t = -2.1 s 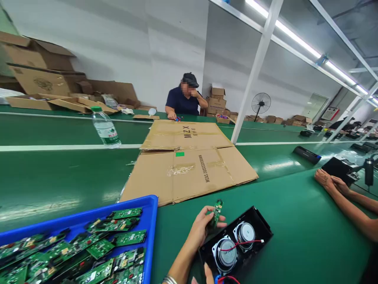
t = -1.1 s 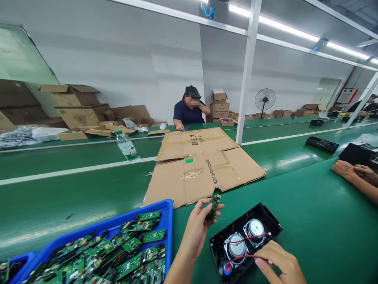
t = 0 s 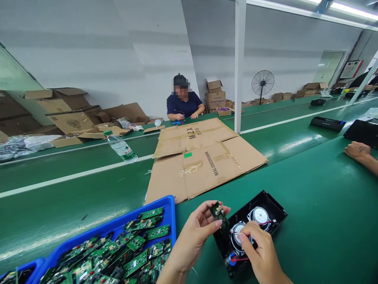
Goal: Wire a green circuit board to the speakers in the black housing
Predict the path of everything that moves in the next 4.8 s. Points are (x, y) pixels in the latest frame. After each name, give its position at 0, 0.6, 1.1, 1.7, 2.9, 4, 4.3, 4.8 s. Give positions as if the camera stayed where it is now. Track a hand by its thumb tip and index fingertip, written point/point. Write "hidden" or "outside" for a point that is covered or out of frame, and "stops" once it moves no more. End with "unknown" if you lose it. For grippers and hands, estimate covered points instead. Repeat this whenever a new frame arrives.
green circuit board: (220, 218) (237, 218) (243, 223) (244, 220) (224, 251) (229, 222) stops
left hand: (224, 219)/(219, 206) (239, 214)/(231, 213) (248, 225)/(250, 212) (246, 221)/(249, 211) (227, 261)/(234, 227) (232, 230)/(234, 215) stops
right hand: (242, 232)/(242, 245) (246, 232)/(241, 243) (252, 228)/(248, 240) (252, 226)/(251, 238) (251, 261)/(238, 218) (247, 219)/(243, 212) (244, 223)/(239, 222) (256, 225)/(255, 216)

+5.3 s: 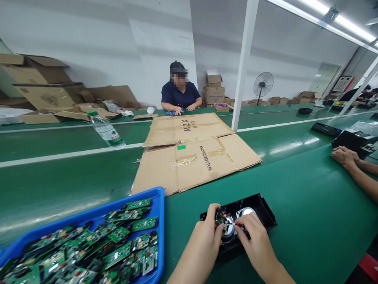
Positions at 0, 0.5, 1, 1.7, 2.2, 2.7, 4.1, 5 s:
green circuit board: (220, 218) (224, 221) (224, 223) (226, 227) (222, 226) (216, 214) (224, 219) (226, 223)
left hand: (221, 223)/(223, 212) (223, 228)/(228, 215) (223, 231)/(230, 218) (220, 230)/(232, 221) (219, 237)/(227, 219) (220, 217)/(218, 206) (225, 223)/(231, 216) (220, 222)/(229, 220)
right hand: (239, 225)/(235, 229) (235, 230)/(232, 238) (234, 231)/(232, 240) (231, 233)/(230, 235) (234, 223)/(232, 226) (238, 209)/(239, 212) (234, 225)/(235, 233) (229, 227)/(233, 227)

